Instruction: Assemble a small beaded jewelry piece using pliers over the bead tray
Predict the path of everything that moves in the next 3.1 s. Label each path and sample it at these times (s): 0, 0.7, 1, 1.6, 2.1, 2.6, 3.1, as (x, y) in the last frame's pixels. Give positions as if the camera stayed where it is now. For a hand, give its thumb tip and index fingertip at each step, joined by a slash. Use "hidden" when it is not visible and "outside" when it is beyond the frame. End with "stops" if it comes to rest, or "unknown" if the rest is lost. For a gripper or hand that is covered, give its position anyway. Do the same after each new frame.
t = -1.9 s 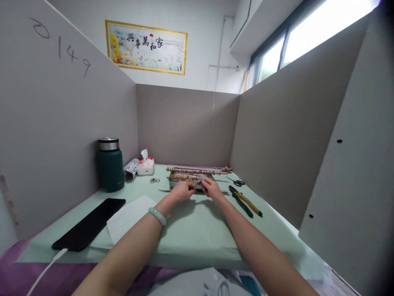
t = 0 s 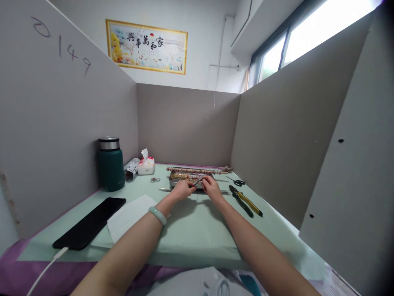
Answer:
small red-handled pliers: (195, 184) (196, 185) (196, 185) (197, 186) (196, 186) (189, 193) (190, 177)
small beaded jewelry piece: (202, 178) (203, 178) (202, 179) (202, 180) (201, 180) (197, 188) (196, 182)
left hand: (196, 187)/(194, 193) (197, 188)/(196, 194) (199, 189)/(196, 195) (201, 188)/(198, 195) (201, 187)/(199, 193) (197, 187)/(196, 194) (197, 180)/(194, 183)
right hand: (202, 180)/(201, 180) (203, 178)/(202, 179) (202, 179)/(201, 180) (202, 180)/(200, 181) (200, 178)/(201, 183) (200, 179)/(201, 185) (198, 182)/(198, 188)

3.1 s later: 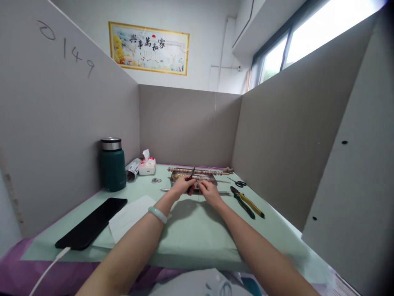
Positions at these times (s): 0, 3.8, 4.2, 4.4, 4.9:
small red-handled pliers: (191, 178) (216, 167) (194, 160) (186, 160) (188, 169)
small beaded jewelry piece: (197, 183) hidden hidden hidden (194, 173)
left hand: (198, 181)/(195, 184) (216, 169)/(216, 171) (197, 164)/(199, 167) (190, 164)/(189, 166) (194, 173)/(193, 173)

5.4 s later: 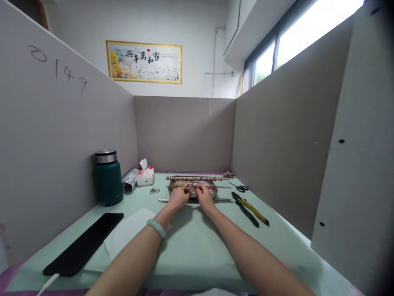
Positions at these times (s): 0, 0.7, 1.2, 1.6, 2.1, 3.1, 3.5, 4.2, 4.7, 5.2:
left hand: (189, 192)/(189, 193) (190, 196)/(189, 197) (190, 197)/(190, 197) (188, 195)/(188, 195) (192, 196)/(191, 196) (191, 195)/(189, 198) (190, 195)/(189, 198) (195, 197)/(190, 203) (195, 198)/(191, 203) (197, 195)/(193, 201)

